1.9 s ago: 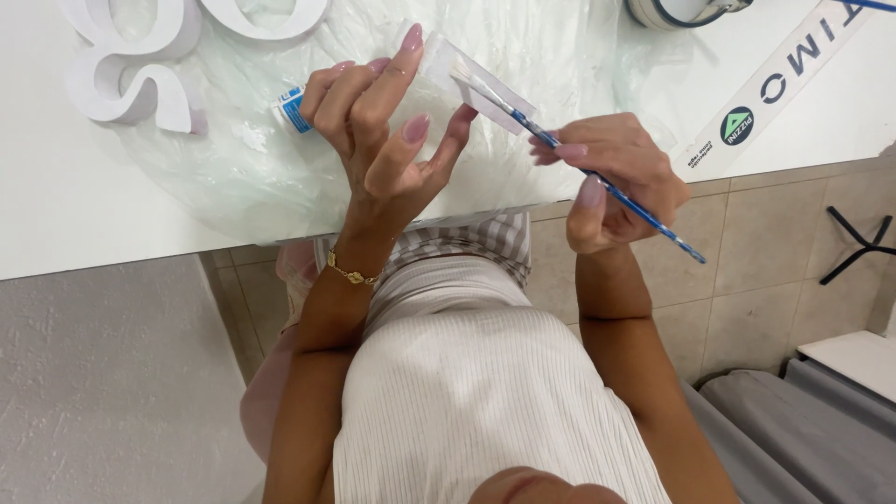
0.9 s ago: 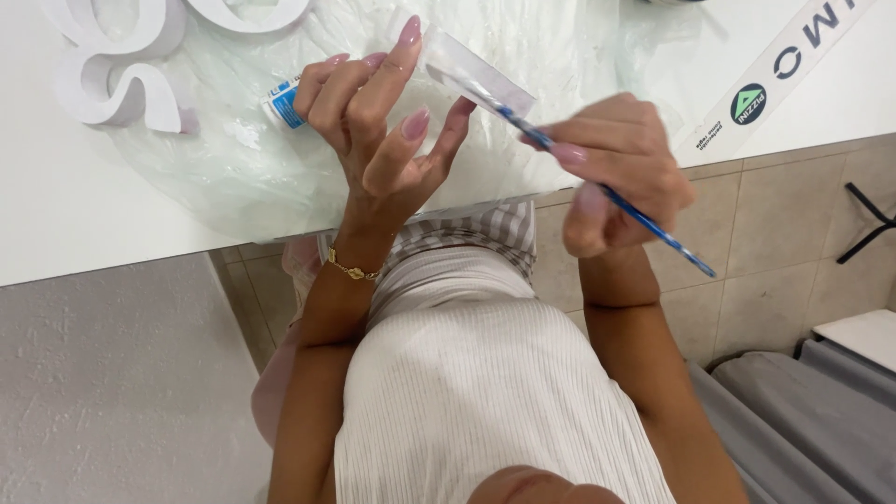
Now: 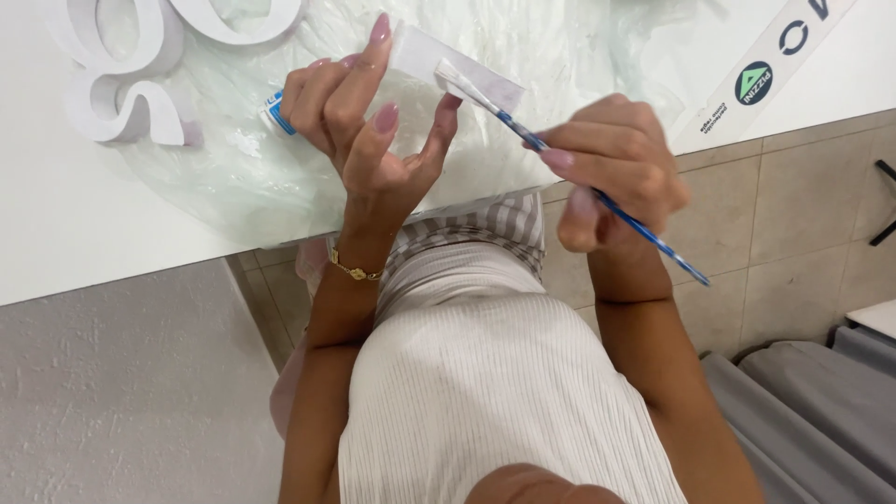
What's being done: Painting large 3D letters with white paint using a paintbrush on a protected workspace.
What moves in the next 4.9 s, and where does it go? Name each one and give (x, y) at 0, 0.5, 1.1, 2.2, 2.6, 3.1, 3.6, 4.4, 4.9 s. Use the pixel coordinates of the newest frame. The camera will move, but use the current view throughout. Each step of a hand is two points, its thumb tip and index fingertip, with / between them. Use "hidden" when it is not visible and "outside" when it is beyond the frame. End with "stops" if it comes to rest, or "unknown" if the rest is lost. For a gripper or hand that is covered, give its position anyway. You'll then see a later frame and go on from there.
white 3D letter A: (456, 73) (451, 65) (428, 71) (396, 82) (372, 100) (343, 81) (340, 82) (345, 107) (349, 104)
blue paintbrush with paint-stained handle: (571, 171) (618, 137) (609, 128) (596, 126) (566, 148) (561, 145) (553, 155) (524, 104) (530, 85)
left hand: (449, 91)/(398, 107) (443, 83)/(392, 107) (431, 88)/(366, 111) (399, 100)/(306, 125) (385, 113)/(241, 181) (363, 112)/(252, 167) (355, 118)/(272, 151) (323, 123)/(267, 158) (326, 121)/(275, 162)
right hand: (584, 190)/(563, 160) (636, 125)/(616, 124) (640, 123)/(616, 121) (621, 134)/(607, 130) (594, 157)/(583, 148) (590, 159)/(581, 148) (580, 165)/(569, 159) (548, 96)/(539, 98) (561, 60)/(563, 71)

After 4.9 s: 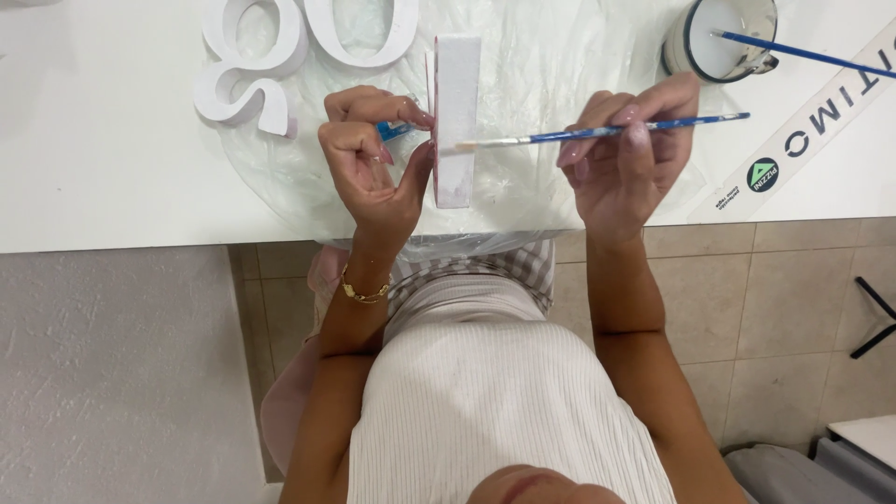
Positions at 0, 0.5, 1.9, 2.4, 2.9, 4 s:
white 3D letter A: (452, 120) (346, 167) (402, 141) (414, 142) (453, 123) (460, 124)
blue paintbrush with paint-stained handle: (602, 132) (586, 103) (529, 77) (605, 99) (665, 176) (629, 133)
left hand: (428, 131)/(380, 155) (319, 181)/(299, 188) (355, 150)/(349, 169) (401, 149)/(361, 169) (424, 133)/(404, 162) (425, 132)/(404, 159)
right hand: (632, 116)/(632, 125) (594, 92)/(577, 97) (543, 60)/(523, 88) (600, 92)/(590, 90) (609, 164)/(618, 151) (612, 131)/(592, 142)

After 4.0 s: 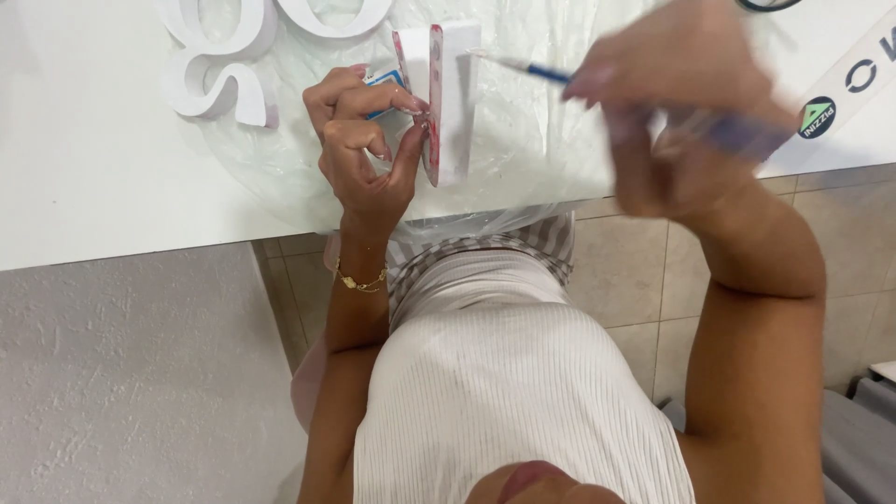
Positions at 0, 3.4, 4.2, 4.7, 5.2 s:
white 3D letter A: (442, 98) (376, 107) (381, 109) (427, 89) (428, 96)
blue paintbrush with paint-stained handle: (637, 101) (477, 43) (493, 37) (644, 166) (612, 196)
left hand: (404, 110)/(381, 147) (342, 126)/(328, 150) (331, 159)/(331, 156) (398, 106)/(384, 145) (389, 106)/(378, 142)
right hand: (616, 99)/(593, 113) outside/(497, 26) (555, 11)/(522, 39) (612, 157)/(579, 156) (574, 176)/(548, 180)

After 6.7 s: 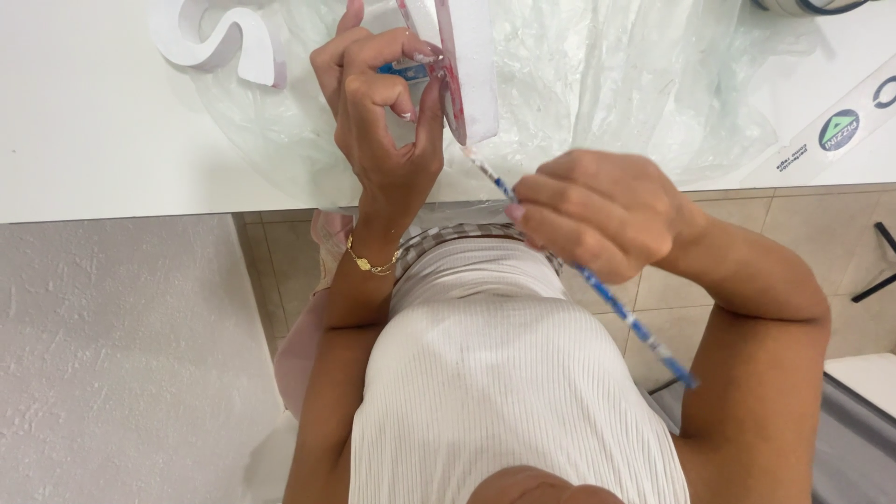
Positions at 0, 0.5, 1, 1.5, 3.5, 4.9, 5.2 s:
blue paintbrush with paint-stained handle: (577, 263) (648, 213) (580, 285) (595, 237) hidden (662, 2) (602, 252)
right hand: (513, 210)/(514, 210) (569, 165)/(564, 198) (527, 220)/(521, 237) (549, 185)/(540, 175) unknown

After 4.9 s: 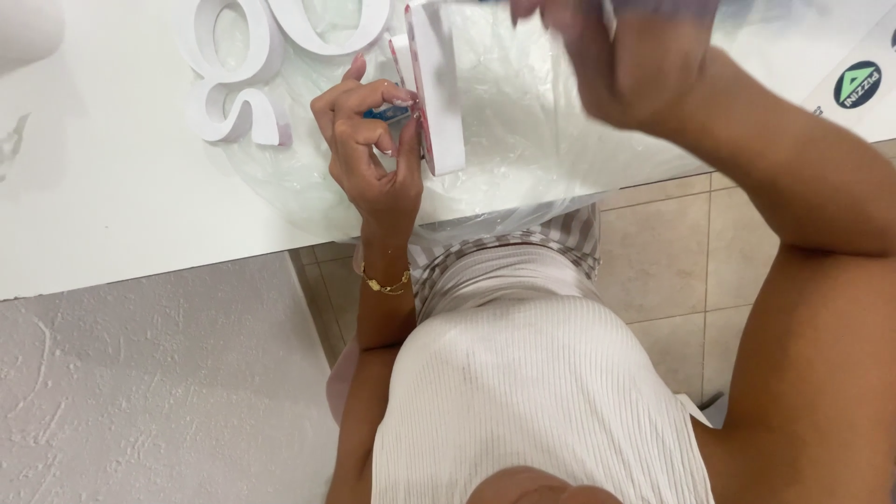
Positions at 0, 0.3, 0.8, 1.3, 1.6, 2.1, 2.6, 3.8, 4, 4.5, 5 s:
white 3D letter A: (434, 87) (425, 88) (386, 117) (388, 134) (392, 139) (391, 135) (389, 146) (396, 146) (397, 147) (397, 146) (241, 240)
blue paintbrush with paint-stained handle: (602, 4) (587, 246) (636, 120) (630, 67) (623, 63) (631, 120) (539, 224) (524, 226) (618, 126) (635, 105) outside
left hand: (400, 112)/(390, 149) (394, 108)/(384, 145) (355, 129)/(341, 148) (394, 140)/(355, 150) (387, 133)/(354, 152) (390, 136)/(353, 151) (395, 155)/(357, 155) (405, 160)/(359, 155) (377, 133)/(361, 155) (387, 144)/(357, 158) (245, 276)/(226, 247)
right hand: (559, 51)/(524, 51) (520, 206)/(540, 215) (604, 122)/(557, 113) (556, 69)/(533, 62) (537, 79)/(506, 82) (530, 114)/(515, 115) (504, 195)/(479, 192) (502, 194)/(473, 192) (564, 118)/(554, 121) (557, 85)/(526, 80) (821, 107)/outside

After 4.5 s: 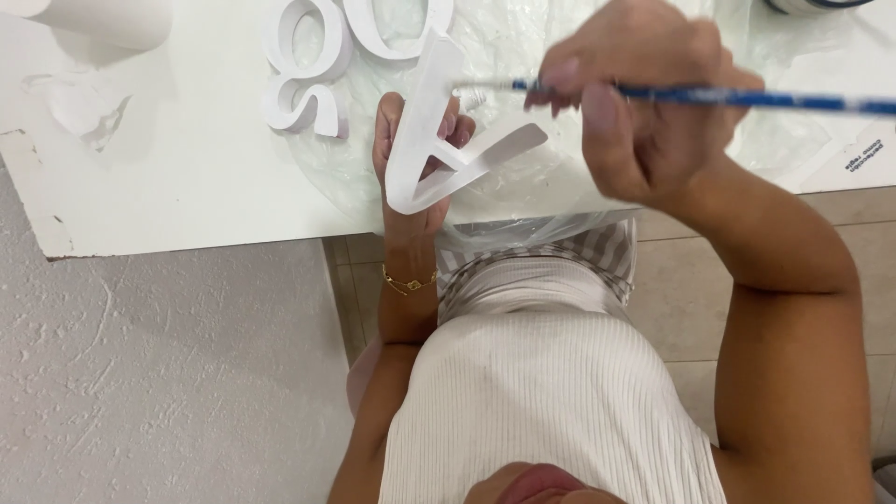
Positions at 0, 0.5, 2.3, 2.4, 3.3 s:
white 3D letter A: (441, 137) (288, 212) outside stops
blue paintbrush with paint-stained handle: (672, 94) outside (885, 152) (883, 150) outside
left hand: (432, 131)/(403, 145) (289, 243)/(276, 214) outside outside outside
right hand: (597, 72)/(568, 67) (871, 114)/outside (867, 147)/(812, 129) (854, 134)/(818, 121) outside

